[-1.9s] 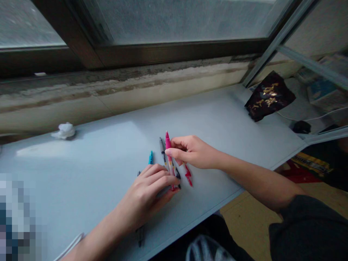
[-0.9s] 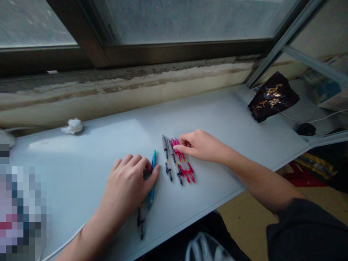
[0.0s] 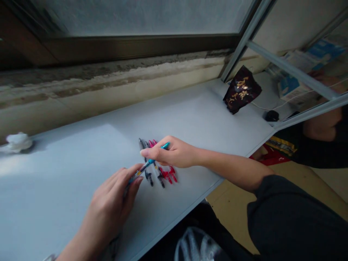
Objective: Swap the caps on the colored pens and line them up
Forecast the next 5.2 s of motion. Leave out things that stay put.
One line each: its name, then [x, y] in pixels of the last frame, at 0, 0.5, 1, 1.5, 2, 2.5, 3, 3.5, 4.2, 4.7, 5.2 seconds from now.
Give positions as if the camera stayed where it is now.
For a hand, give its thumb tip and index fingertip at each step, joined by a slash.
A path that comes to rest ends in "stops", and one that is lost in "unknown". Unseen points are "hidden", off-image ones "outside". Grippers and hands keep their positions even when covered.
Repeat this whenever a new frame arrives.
turquoise pen: [146, 166] [146, 173] [142, 169] [143, 166] [138, 162] [139, 164] [142, 162] [135, 166] [134, 170] [131, 168] [130, 175]
left hand: [138, 179]/[144, 169] [137, 182]/[146, 185] [135, 175]/[143, 175] [135, 173]/[141, 170] [129, 167]/[138, 165] [140, 172]/[142, 164] [140, 177]/[143, 169] [131, 174]/[139, 168] [132, 175]/[136, 170] [129, 173]/[134, 169] [132, 181]/[139, 167]
right hand: [132, 160]/[168, 160] [147, 177]/[165, 165] [148, 161]/[156, 152] [151, 166]/[154, 155] [145, 155]/[151, 147] [150, 155]/[150, 143] [151, 134]/[154, 132] [145, 162]/[150, 149] [147, 151]/[165, 159] [145, 157]/[159, 158] [143, 158]/[168, 161]

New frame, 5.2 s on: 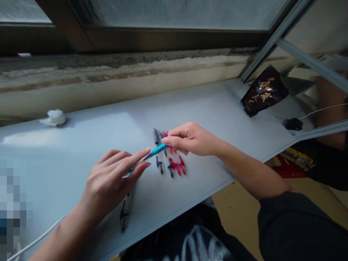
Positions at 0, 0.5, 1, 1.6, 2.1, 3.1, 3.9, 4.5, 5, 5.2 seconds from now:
turquoise pen: [146, 157] [165, 160] [164, 158] [165, 157] [165, 157] [182, 149] [190, 157] stops
gray and black pen: [126, 204] [126, 204] [126, 204] [126, 204] [126, 204] [126, 204] [143, 166] [157, 160] [161, 158] [149, 155]
left hand: [145, 165]/[153, 153] [163, 191]/[171, 189] [160, 190]/[173, 190] [159, 190]/[174, 187] [162, 189]/[174, 188] [152, 171]/[148, 162] [125, 151]/[128, 156] [148, 166]/[146, 168] [145, 167]/[143, 173] [130, 157]/[134, 157]
right hand: [159, 143]/[180, 152] [155, 142]/[174, 147] [156, 139]/[173, 146] [158, 138]/[171, 146] [158, 136]/[172, 146] [172, 131]/[185, 135] [156, 148]/[170, 149] [156, 161]/[175, 166] [158, 162]/[170, 161] [156, 158]/[165, 163]

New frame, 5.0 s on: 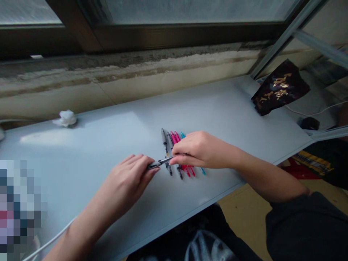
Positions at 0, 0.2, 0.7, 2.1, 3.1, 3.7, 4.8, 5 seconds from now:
gray and black pen: [170, 159] [159, 155] [152, 169] [169, 158] [159, 146] stops
left hand: [155, 168]/[152, 174] [140, 158]/[143, 157] [161, 165]/[160, 173] [158, 169]/[156, 162] [154, 153]/[153, 155] [151, 158]/[151, 162] [152, 158]/[152, 160] [151, 159]/[152, 157]
right hand: [168, 163]/[179, 162] [167, 159]/[175, 164] [158, 194]/[173, 183] [160, 145]/[189, 156] [170, 143]/[183, 147] [172, 144]/[179, 147] [170, 145]/[175, 143] [173, 144]/[173, 134]

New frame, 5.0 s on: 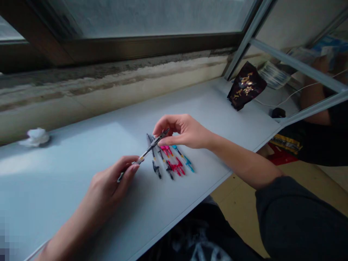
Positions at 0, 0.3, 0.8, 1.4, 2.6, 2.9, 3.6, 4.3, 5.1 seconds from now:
gray and black pen: [145, 154] [148, 152] [149, 150] [149, 152] [144, 158] [143, 159] [145, 160] [154, 161] [140, 154]
left hand: [137, 166]/[140, 165] [142, 168]/[143, 169] [143, 169]/[145, 169] [143, 169]/[145, 170] [138, 166]/[139, 166] [138, 166]/[140, 168] [140, 166]/[143, 167] [155, 186]/[163, 186] [150, 177]/[146, 178]
right hand: [157, 147]/[157, 137] [158, 137]/[155, 128] [159, 125]/[161, 118] [159, 128]/[161, 121] [154, 146]/[168, 148] [158, 152]/[161, 145] [157, 151]/[165, 153] [146, 149]/[166, 147] [160, 144]/[166, 146]

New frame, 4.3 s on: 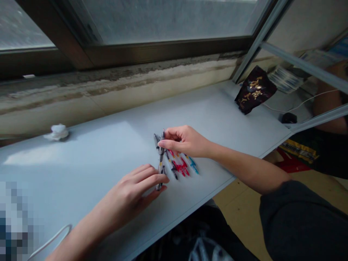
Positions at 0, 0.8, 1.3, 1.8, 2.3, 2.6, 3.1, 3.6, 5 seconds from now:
turquoise pen: [189, 158] [189, 158] [189, 158] [187, 155] [182, 155] [174, 158] [172, 160] [173, 158] [167, 158]
pink pen: [176, 159] [176, 159] [176, 159] [176, 159] [176, 159] [164, 161] [162, 162] [161, 162] [158, 158]
pink pen: [180, 158] [180, 158] [180, 158] [180, 158] [180, 158] [169, 159] [166, 161] [165, 161] [161, 157]
gray and black pen: [160, 156] [160, 156] [160, 156] [160, 156] [160, 156] [154, 161] [152, 161] [151, 160] [148, 156]
gray and black pen: [169, 159] [169, 159] [169, 159] [169, 159] [169, 159] [159, 163] [156, 163] [156, 162] [153, 157]
gray and black pen: [161, 160] [147, 152] [147, 153] [151, 157] [154, 160] [148, 162] [146, 159] [145, 157] [143, 156]
left hand: [160, 184]/[168, 185] [156, 175]/[153, 176] [156, 176]/[152, 175] [159, 178]/[155, 179] [161, 184]/[160, 179] [162, 183]/[164, 176] [161, 179]/[165, 175] [172, 182]/[170, 172] [168, 175]/[166, 164]
right hand: [154, 149]/[173, 148] [167, 144]/[172, 146] [179, 150]/[187, 150] [178, 147]/[183, 149] [175, 145]/[180, 149] [170, 153]/[172, 151] [168, 156]/[173, 158] [170, 155]/[174, 157] [164, 157]/[165, 152]

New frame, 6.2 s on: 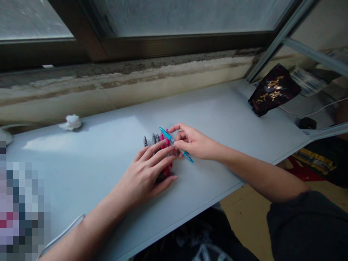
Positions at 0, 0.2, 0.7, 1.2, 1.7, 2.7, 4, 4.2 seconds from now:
turquoise pen: [177, 145] [178, 140] [178, 141] [184, 138] [181, 143] [177, 149] [167, 142] [168, 138]
pink pen: [164, 155] [162, 155] [161, 157] [155, 159] [154, 158] [155, 163] stops
pink pen: [169, 153] [167, 154] [163, 156] [158, 157] [157, 155] [158, 159] stops
gray and black pen: [156, 151] [155, 151] [153, 150] [144, 154] [142, 153] [145, 157] stops
gray and black pen: [160, 152] [159, 151] [156, 151] [150, 155] [149, 157] [151, 161] stops
gray and black pen: [147, 151] [144, 151] [138, 156] [136, 157] [134, 155] [141, 176] stops
left hand: [174, 174]/[177, 160] [174, 174]/[175, 162] [174, 173]/[167, 164] [173, 174]/[166, 160] [169, 169]/[164, 158] [161, 163]/[157, 175] [152, 155]/[148, 165] [154, 157]/[154, 157]
right hand: [174, 145]/[168, 135] [176, 142]/[167, 133] [174, 143]/[178, 139] [168, 135]/[180, 136] [167, 130]/[179, 141] [167, 138]/[191, 150] [178, 140]/[181, 128] [180, 127]/[185, 118]

